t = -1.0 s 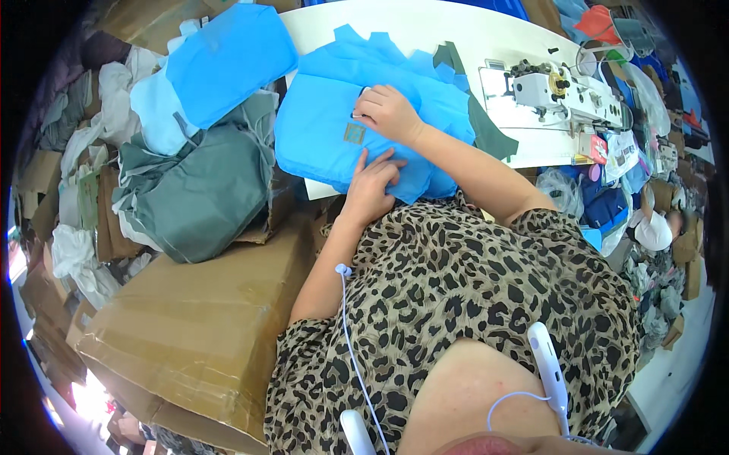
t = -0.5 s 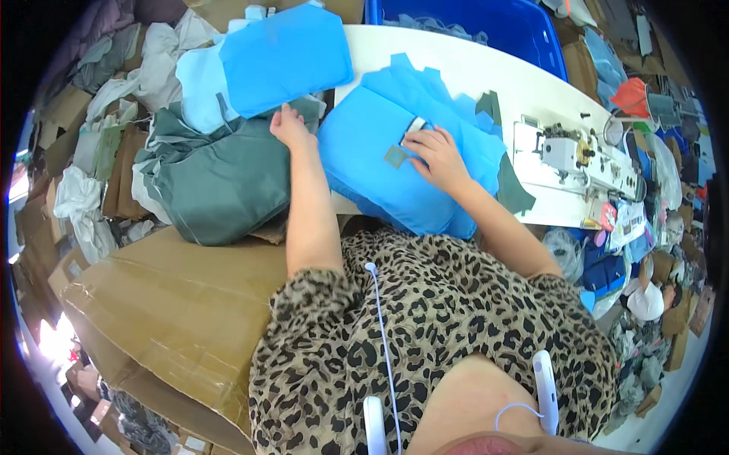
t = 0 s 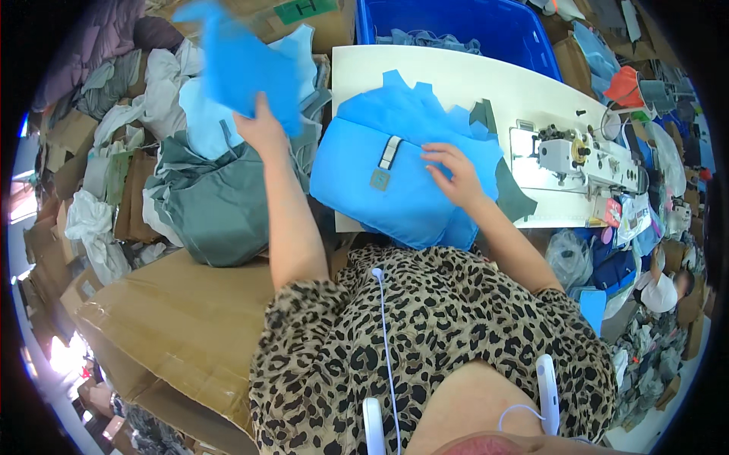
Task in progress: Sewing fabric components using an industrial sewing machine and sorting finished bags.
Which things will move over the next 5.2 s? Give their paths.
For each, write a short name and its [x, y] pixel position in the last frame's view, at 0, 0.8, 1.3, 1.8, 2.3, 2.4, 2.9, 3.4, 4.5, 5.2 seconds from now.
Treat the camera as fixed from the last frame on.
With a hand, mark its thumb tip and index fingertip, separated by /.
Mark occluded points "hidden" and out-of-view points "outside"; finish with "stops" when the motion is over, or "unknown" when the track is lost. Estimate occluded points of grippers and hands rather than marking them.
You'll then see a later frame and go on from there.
single blue fabric bag panel: [248, 71] [385, 175] [384, 172] [400, 170] hidden hidden hidden hidden hidden hidden
stack of blue fabric bag panels: [401, 162] [401, 162] [401, 162] [401, 162] [402, 166] [399, 165] [403, 167] [403, 167] [408, 165] [381, 142]
left hand: [262, 94]/[253, 90] [396, 223]/[389, 216] [394, 220]/[392, 214] [394, 231]/[394, 211] [354, 199]/[341, 204] [348, 200]/[313, 213] [393, 197]/[358, 172] [396, 199]/[362, 175] [362, 179]/[337, 173] [380, 191]/[327, 156]
right hand: [428, 171]/[423, 158] [393, 119]/[394, 101] [380, 174]/[383, 168] [454, 116]/[458, 104] [474, 142]/[472, 156] [471, 143]/[476, 147] [376, 172]/[373, 158] [389, 161]/[385, 159] [476, 152]/[469, 162] [432, 170]/[419, 153]

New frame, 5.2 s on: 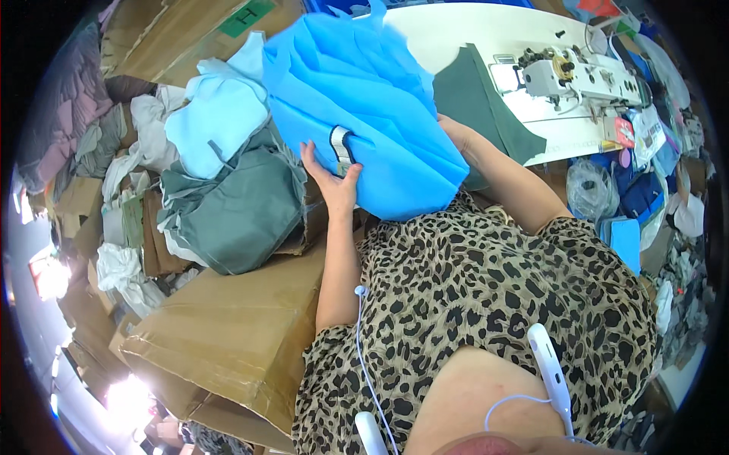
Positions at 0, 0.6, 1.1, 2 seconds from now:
stack of blue fabric bag panels: [359, 114] [245, 113] [245, 116] [211, 167]
left hand: [363, 162]/[307, 142] [261, 148]/[231, 130] [272, 127]/[246, 125] [352, 291]/[342, 286]
right hand: [412, 128]/[398, 115] [304, 137]/[308, 132] [470, 153]/[462, 149] [495, 140]/[486, 132]

